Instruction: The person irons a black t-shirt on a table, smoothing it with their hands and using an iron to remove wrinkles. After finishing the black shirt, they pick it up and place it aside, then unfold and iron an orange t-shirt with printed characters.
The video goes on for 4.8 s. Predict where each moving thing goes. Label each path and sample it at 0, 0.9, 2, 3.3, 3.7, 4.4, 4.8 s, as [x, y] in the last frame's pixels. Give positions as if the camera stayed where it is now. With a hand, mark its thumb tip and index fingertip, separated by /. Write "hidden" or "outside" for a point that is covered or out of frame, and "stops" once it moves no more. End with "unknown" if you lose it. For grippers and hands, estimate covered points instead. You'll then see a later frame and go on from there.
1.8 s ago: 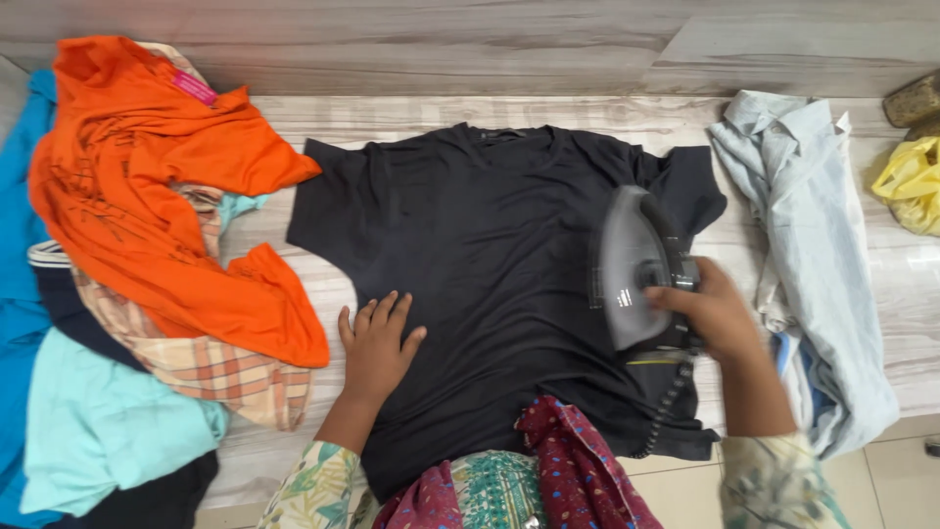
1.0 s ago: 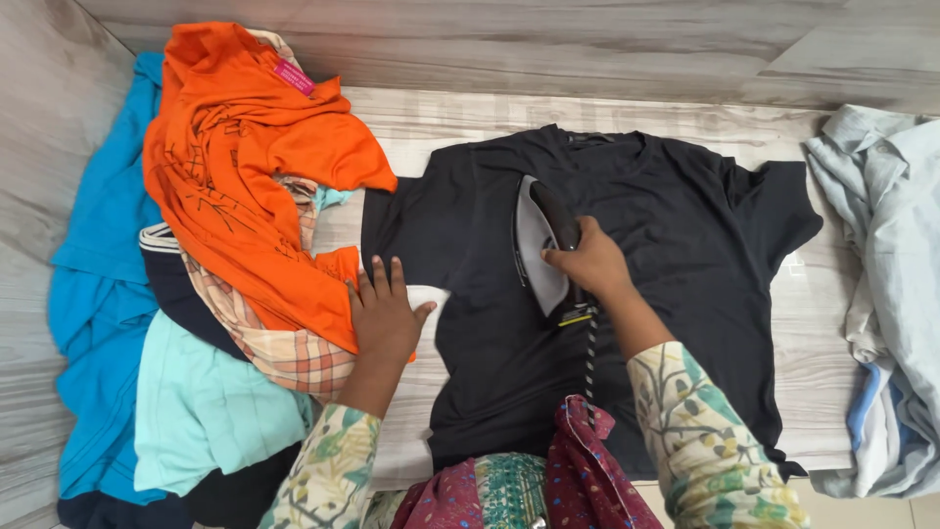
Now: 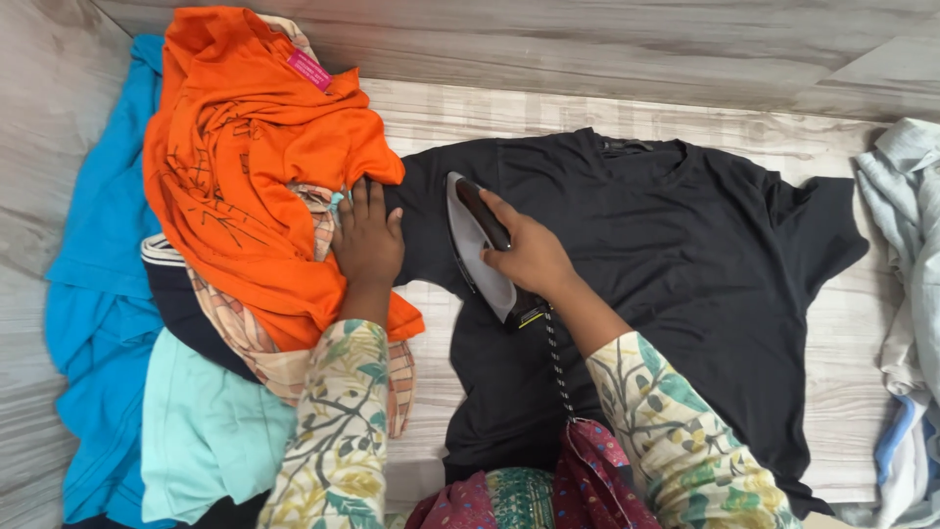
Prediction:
grey and black iron: [485, 250] [556, 247] [577, 223] [619, 252] [714, 270] [718, 273] [721, 245]
left hand: [397, 212]/[374, 182] [400, 222]/[370, 191] [511, 266]/[482, 186] [497, 271]/[458, 179] [495, 269]/[449, 182] [652, 273]/[647, 188] [652, 292]/[632, 198]
right hand: [485, 257]/[489, 188] [560, 243]/[565, 177] [582, 223]/[594, 170] [627, 253]/[635, 199] [724, 268]/[740, 224] [718, 270]/[733, 218] [724, 235]/[747, 186]

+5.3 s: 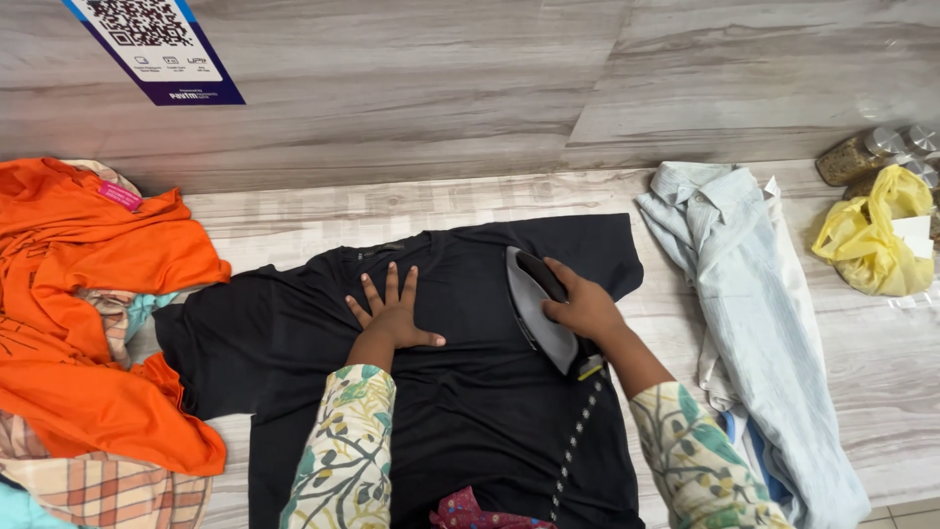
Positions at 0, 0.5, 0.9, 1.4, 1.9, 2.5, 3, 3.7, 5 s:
grey and black iron: [549, 312] [635, 332] [663, 387] [675, 396] stops
black t-shirt: [438, 375] [438, 375] [438, 375] [463, 385] [445, 372] [439, 329] [438, 357] [423, 419] [433, 427]
left hand: [446, 345]/[413, 269] [446, 344]/[411, 272] [440, 339]/[407, 274] [360, 342]/[310, 313] [382, 305]/[331, 276] [444, 250]/[408, 221] [385, 346]/[345, 313] [391, 355]/[325, 332] [447, 196]/[388, 149]
right hand: [547, 308]/[552, 257] [641, 318]/[666, 283] [669, 374]/[698, 341] [558, 385]/[590, 338] [513, 307]/[553, 276] [446, 276]/[466, 252] [509, 348]/[538, 318] [478, 436]/[523, 392] [474, 470]/[490, 448]

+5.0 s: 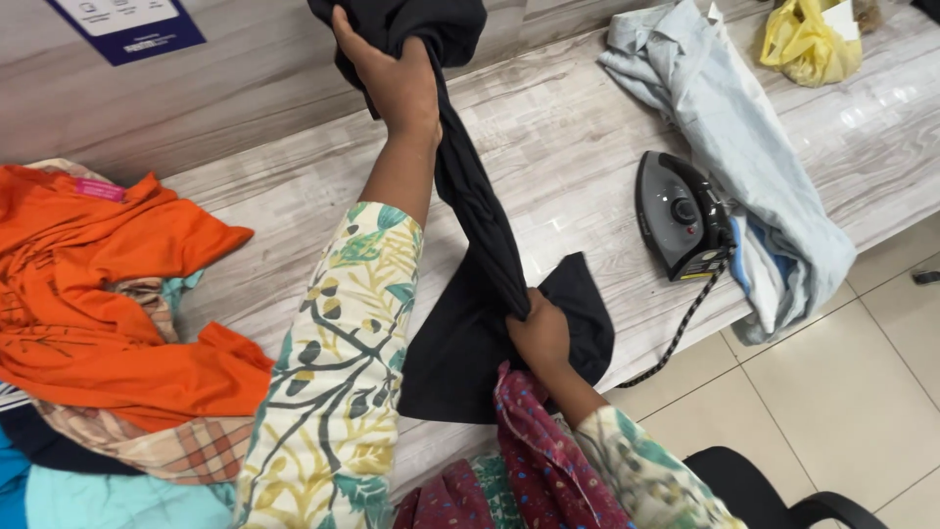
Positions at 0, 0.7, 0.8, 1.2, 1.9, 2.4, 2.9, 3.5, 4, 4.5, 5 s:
black t-shirt: [482, 220] [817, 207] [822, 181] [694, 153] [723, 130] stops
orange t-shirt with printed characters: [96, 294] [96, 294] [96, 294] [96, 294] [96, 294] [96, 294] [118, 291] [394, 298] [392, 293] [397, 287] [438, 356]
left hand: [417, 44]/[341, 7] outside unknown
right hand: [513, 316]/[521, 296] [929, 306]/[909, 287] [927, 257]/[899, 237] [777, 221]/[791, 189] [451, 289]/[448, 238] [416, 317]/[411, 276] [419, 312]/[414, 273] [444, 294]/[450, 258] [465, 307]/[443, 282] [480, 271]/[491, 231] [448, 322]/[430, 306]

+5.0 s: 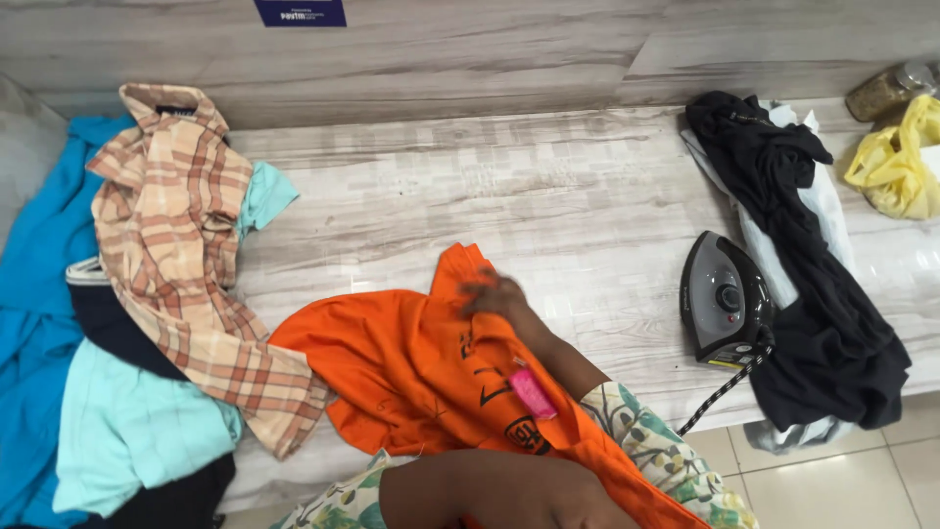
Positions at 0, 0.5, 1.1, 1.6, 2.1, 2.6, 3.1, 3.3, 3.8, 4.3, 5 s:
orange t-shirt with printed characters: [448, 382] [475, 372] [508, 223] [485, 303] [486, 312] [489, 313] [488, 299] [488, 299] [488, 299] [487, 291] [485, 299]
left hand: [585, 397]/[601, 373] [406, 322]/[398, 283] [309, 66]/[233, 16] [445, 366]/[413, 320] [429, 377]/[398, 340] [409, 314]/[368, 279] [299, 250]/[258, 231] [288, 242]/[276, 236] [295, 248]/[285, 245] [279, 189]/[256, 170] [349, 261]/[309, 235]
right hand: [471, 354]/[458, 333] [729, 298]/[716, 271] [699, 66]/outside [567, 334]/[577, 286] [580, 350]/[587, 301] [559, 270]/[577, 229] [511, 244]/[530, 204] [509, 242]/[525, 206] [512, 238]/[525, 206] stops

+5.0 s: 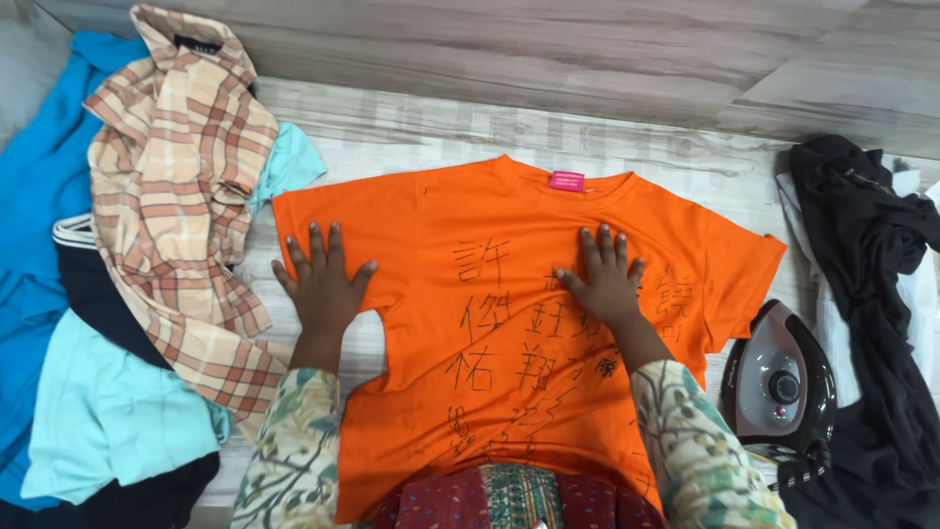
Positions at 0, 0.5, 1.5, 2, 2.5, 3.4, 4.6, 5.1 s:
grey and black iron: [780, 381] [780, 381] [816, 389] [773, 280] [727, 283] [762, 305] [729, 280] [767, 297]
left hand: [373, 264]/[332, 226] [352, 232]/[310, 198] [643, 412]/[630, 350] [705, 316]/[693, 259] [688, 326]/[676, 235] [693, 324]/[678, 231] [685, 327]/[676, 236] [684, 327]/[675, 235]
right hand: [561, 272]/[588, 232] [583, 427]/[614, 386] [843, 389]/[861, 361] [797, 303]/[817, 247] [740, 273]/[757, 236] [782, 286]/[801, 258] [747, 271]/[764, 232] [788, 288]/[808, 258]

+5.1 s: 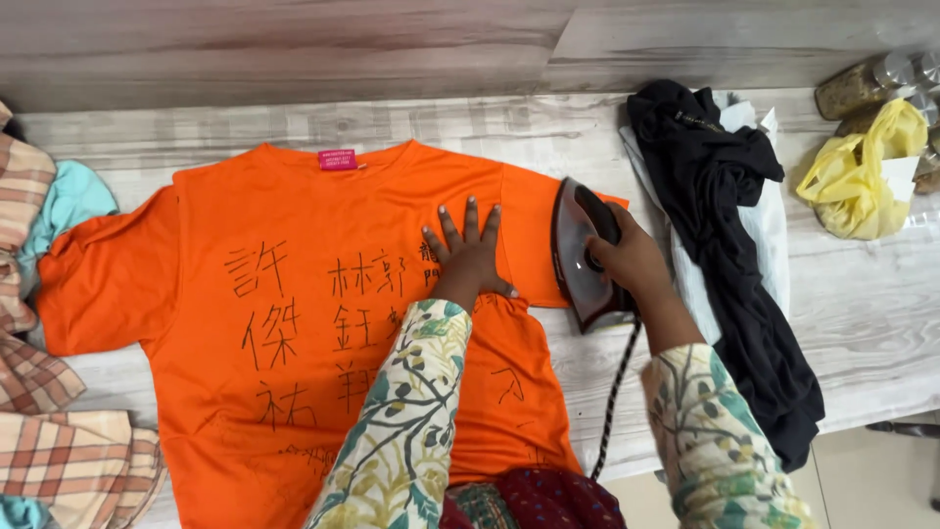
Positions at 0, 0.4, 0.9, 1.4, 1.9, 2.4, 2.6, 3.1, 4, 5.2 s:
grey and black iron: [590, 254] [642, 283] [593, 279] [447, 242] [460, 215] [416, 256] [405, 224] [430, 198] [369, 191] [191, 211]
left hand: [516, 300]/[495, 208] [517, 297]/[493, 209] [506, 386]/[513, 347] [419, 385]/[411, 319] [418, 377]/[409, 313] [419, 373]/[428, 342] [416, 366]/[417, 328] [408, 332]/[402, 326] [379, 344]/[372, 313] [227, 355]/[158, 323]
right hand: [592, 243]/[613, 209] [641, 266]/[666, 237] [585, 270]/[612, 218] [441, 223]/[461, 183] [461, 193]/[484, 161] [427, 251]/[431, 220] [416, 217]/[427, 194] [439, 191]/[456, 165] [368, 180]/[380, 152] [179, 191]/[197, 164]

